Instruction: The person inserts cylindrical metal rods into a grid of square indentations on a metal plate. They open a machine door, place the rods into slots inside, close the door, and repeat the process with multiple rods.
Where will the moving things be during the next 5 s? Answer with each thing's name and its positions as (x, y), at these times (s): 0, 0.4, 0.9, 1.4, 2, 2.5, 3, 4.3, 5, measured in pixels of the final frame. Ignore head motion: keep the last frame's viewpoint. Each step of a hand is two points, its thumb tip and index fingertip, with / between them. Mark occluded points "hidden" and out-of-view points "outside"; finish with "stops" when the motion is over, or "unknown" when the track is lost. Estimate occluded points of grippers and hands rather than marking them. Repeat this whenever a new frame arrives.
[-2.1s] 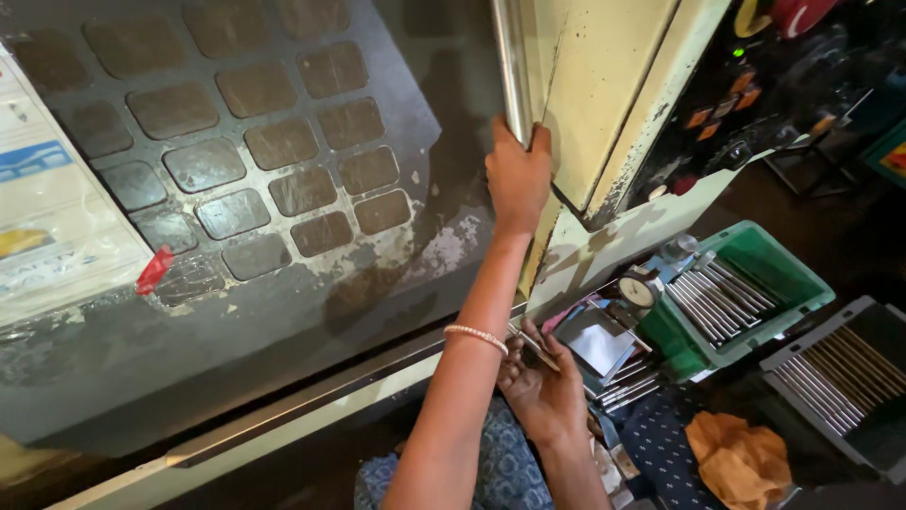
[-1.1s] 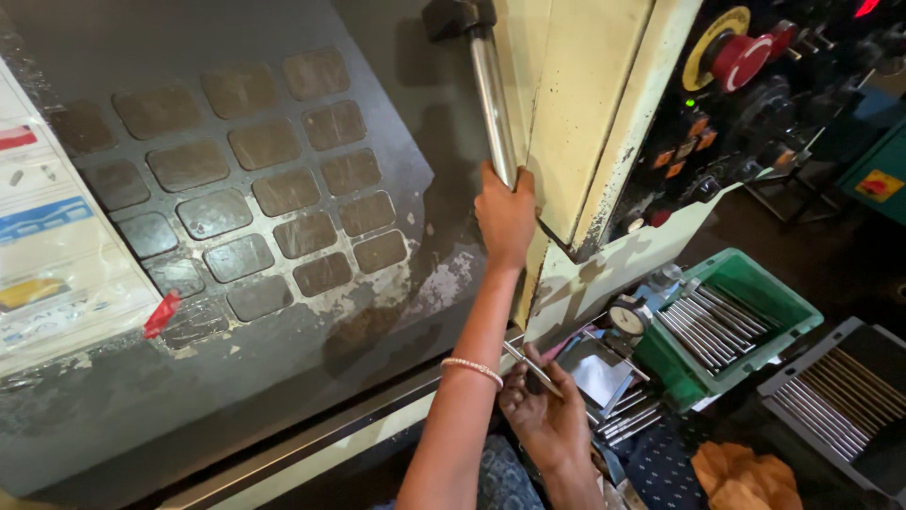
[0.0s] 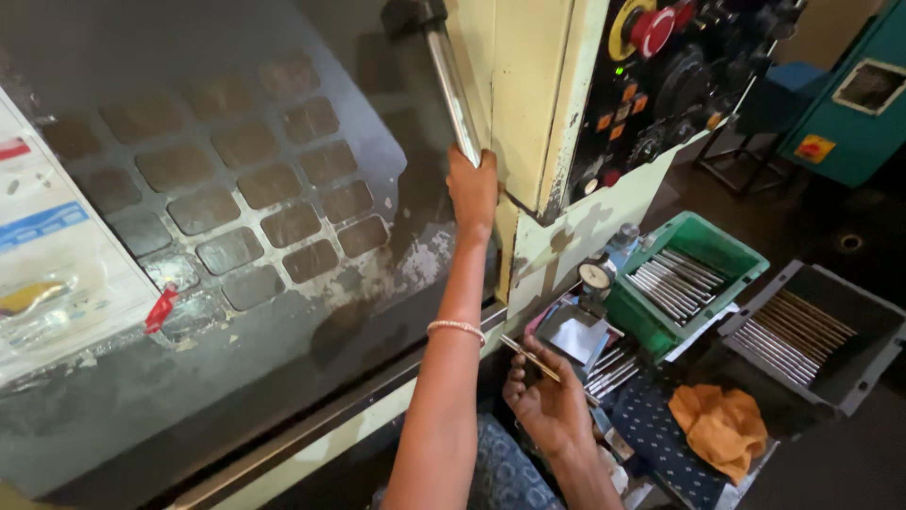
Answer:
grey sliding machine door: (258, 224) (210, 260) outside outside outside outside outside outside outside
steel rod: (535, 361) (531, 353) (471, 328) (343, 276) (176, 248) (221, 233) hidden (170, 268) (172, 263)
steel rod: hidden hidden hidden (190, 240) (190, 240) (228, 249) (210, 251) (227, 243) (230, 244)
left hand: (485, 152)/(473, 149) (442, 175)/(428, 177) (272, 227)/(263, 238) (46, 203)/outside outside outside outside outside outside
right hand: (546, 354)/(527, 342) (545, 345)/(522, 331) (481, 311)/(450, 307) (349, 249)/(309, 266) (135, 226)/(132, 247) (217, 205)/(208, 225) (147, 225)/(140, 258) (161, 251)/(169, 248) (168, 245)/(180, 241)

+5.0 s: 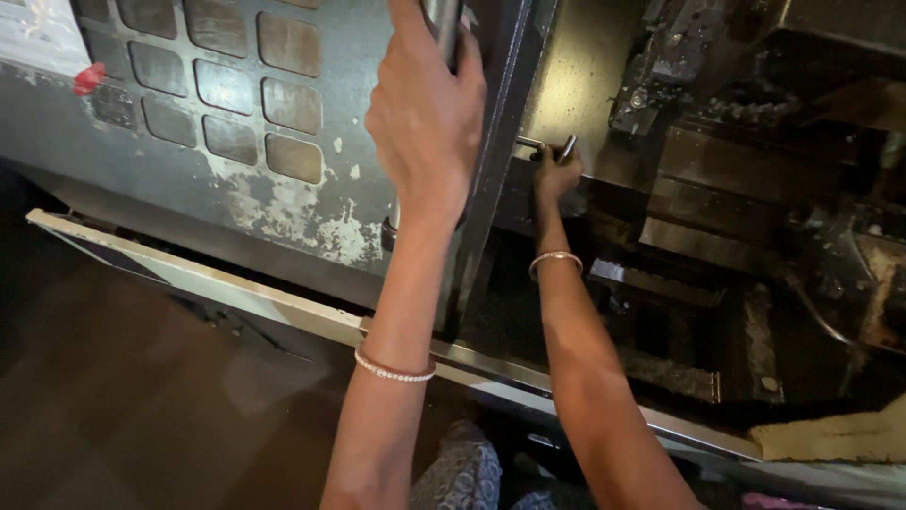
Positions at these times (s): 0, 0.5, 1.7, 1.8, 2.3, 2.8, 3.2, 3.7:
grey sliding machine door: (238, 96) (231, 91) (284, 179) (318, 189) (536, 223) (691, 241) (724, 238) (728, 250)
steel rod: (565, 152) (545, 167) (673, 451) (689, 467) outside outside outside outside
left hand: (463, 31)/(416, 4) (470, 28)/outside (494, 207)/(486, 187) (532, 214)/(530, 196) (871, 314)/(809, 276) outside outside outside
right hand: (543, 124)/(554, 129) (541, 117)/(539, 129) (761, 473)/(738, 442) (791, 496)/(765, 459) outside outside outside outside

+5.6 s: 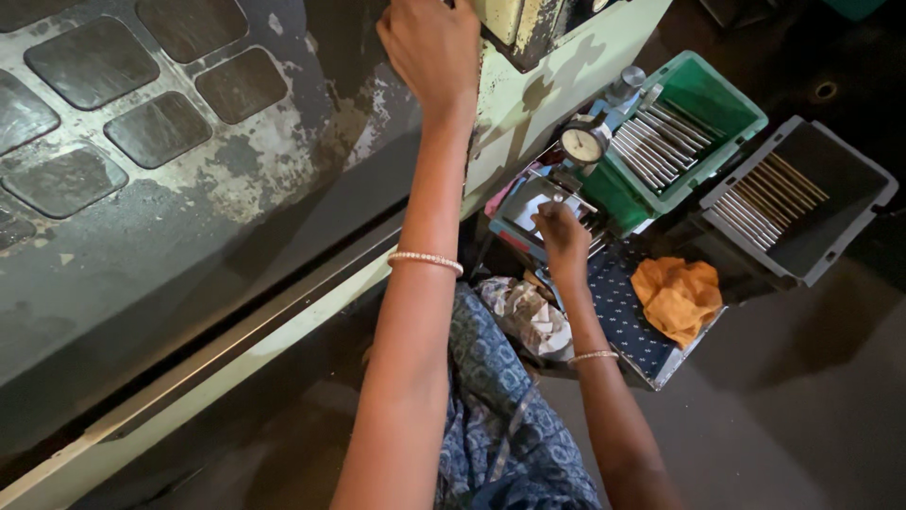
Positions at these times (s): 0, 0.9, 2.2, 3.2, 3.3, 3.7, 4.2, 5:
grey sliding machine door: (127, 99) (145, 74) (165, 56) (170, 54) (174, 53) (171, 49) (118, 306) (118, 306)
steel rod: (555, 213) (553, 206) (559, 205) (581, 193) (581, 194) (581, 188) (560, 203) (486, 316)
flat metal snap gauge: hidden hidden hidden hidden hidden hidden (571, 196) (447, 320)
left hand: outside outside outside outside outside outside (462, 27)/outside (400, 311)/(430, 315)
right hand: (535, 216)/(542, 212) (540, 209)/(545, 205) (540, 221)/(542, 212) (548, 194)/(554, 188) (548, 191)/(555, 189) (572, 185)/(597, 175) (571, 210)/(576, 192) (467, 327)/(468, 324)

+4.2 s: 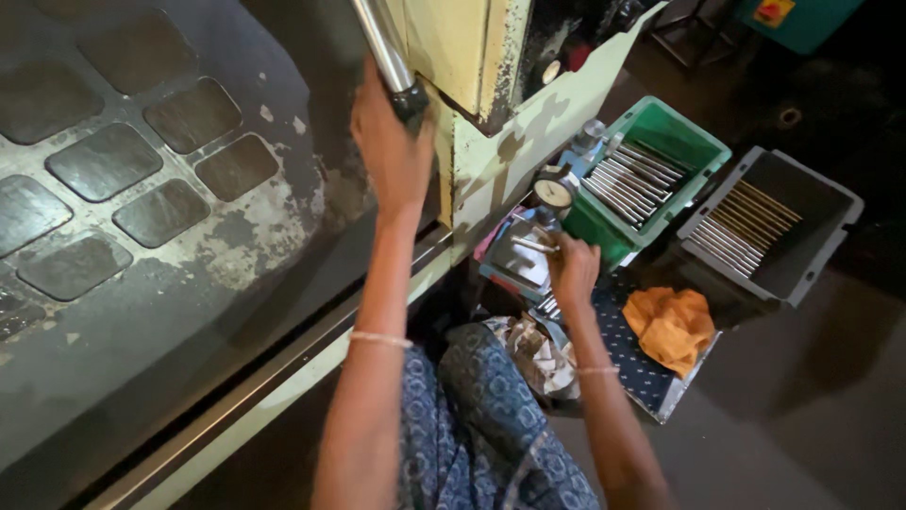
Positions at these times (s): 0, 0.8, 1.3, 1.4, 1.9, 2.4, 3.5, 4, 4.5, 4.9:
steel rod: (537, 245) (468, 363) (464, 378) (462, 385) (484, 379) (480, 396) (511, 355) (461, 377) (469, 384) (482, 375)
flat metal snap gauge: (546, 238) (432, 369) (461, 382) (461, 387) (478, 384) (478, 391) (379, 420) (440, 438) (452, 436) (452, 438)
flat metal snap gauge: hidden hidden hidden hidden hidden hidden (464, 387) (442, 381) (461, 377) (462, 377)
left hand: (422, 101)/(369, 54) (386, 364)/(416, 365) (437, 372)/(459, 369) (440, 373)/(458, 368) (455, 369)/(473, 361) (452, 376)/(469, 372) (342, 406)/(370, 407) (420, 381)/(448, 395) (447, 383)/(464, 381) (439, 366)/(464, 374)
right hand: (548, 251)/(551, 233) (450, 376)/(451, 373) (486, 392)/(481, 380) (487, 401)/(483, 386) (504, 398)/(502, 374) (492, 418)/(483, 393) (487, 380)/(484, 384) (481, 380)/(473, 378) (480, 394)/(477, 376) (496, 385)/(484, 379)

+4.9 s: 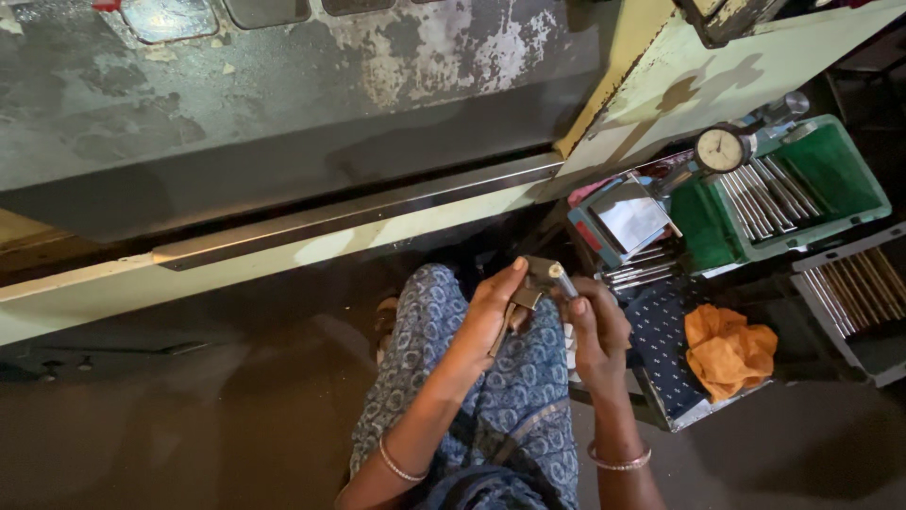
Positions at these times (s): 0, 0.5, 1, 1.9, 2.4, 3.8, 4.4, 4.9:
steel rod: (565, 283) (540, 283) (528, 288) (534, 331) (510, 272) (645, 201) (718, 195) (713, 207)
flat metal snap gauge: (535, 282) (528, 279) (524, 284) (502, 272) (489, 285) hidden hidden hidden
left hand: (519, 262)/(537, 281) (517, 261)/(534, 283) (512, 265)/(531, 275) (489, 252)/(502, 262) (474, 243)/(494, 252) (584, 238)/(590, 239) (616, 262)/(621, 254) (627, 281)/(613, 268)
right hand: (577, 296)/(562, 289) (554, 298)/(550, 286) (545, 306)/(547, 289) (520, 301)/(539, 325) (519, 281)/(534, 283) (657, 192)/(671, 185) (731, 154)/(734, 162) (775, 256)/(772, 260)

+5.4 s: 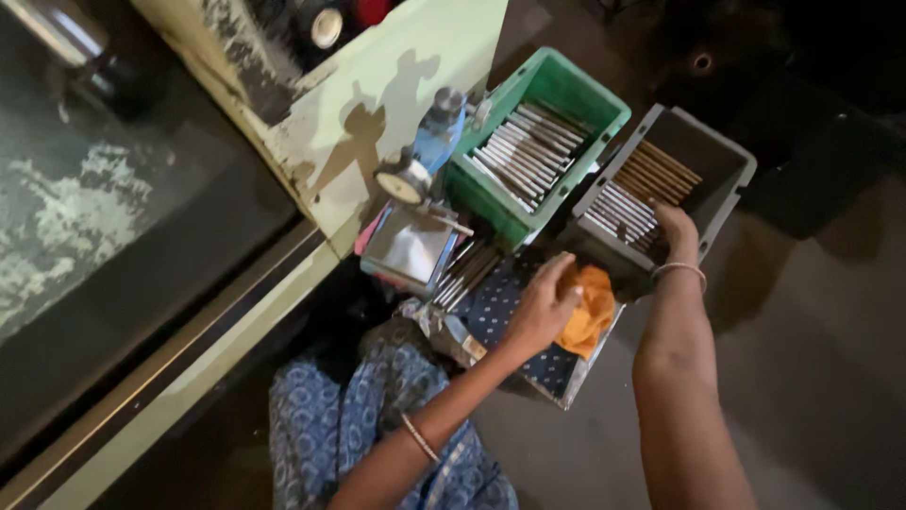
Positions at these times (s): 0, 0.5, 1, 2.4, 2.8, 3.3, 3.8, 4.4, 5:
bundle of steel rods: (654, 181) (659, 177) (654, 176) (670, 197) (668, 212) (723, 213) (648, 321) (641, 442) (611, 447)
left hand: (576, 289)/(567, 256) (621, 263)/(626, 214) (617, 270)/(630, 211) (615, 259)/(642, 202) (623, 259)/(646, 196) (644, 233)/(664, 186) (608, 394)/(649, 263) outside/(625, 424) (443, 475)/(514, 397)
right hand: (636, 181)/(652, 200) (704, 123)/(726, 141) (633, 157)/(697, 142) (655, 165)/(666, 163) (652, 197)/(658, 188) (751, 203)/(732, 182) (682, 291)/(665, 279) (594, 399)/(585, 370) (633, 500)/(615, 448)

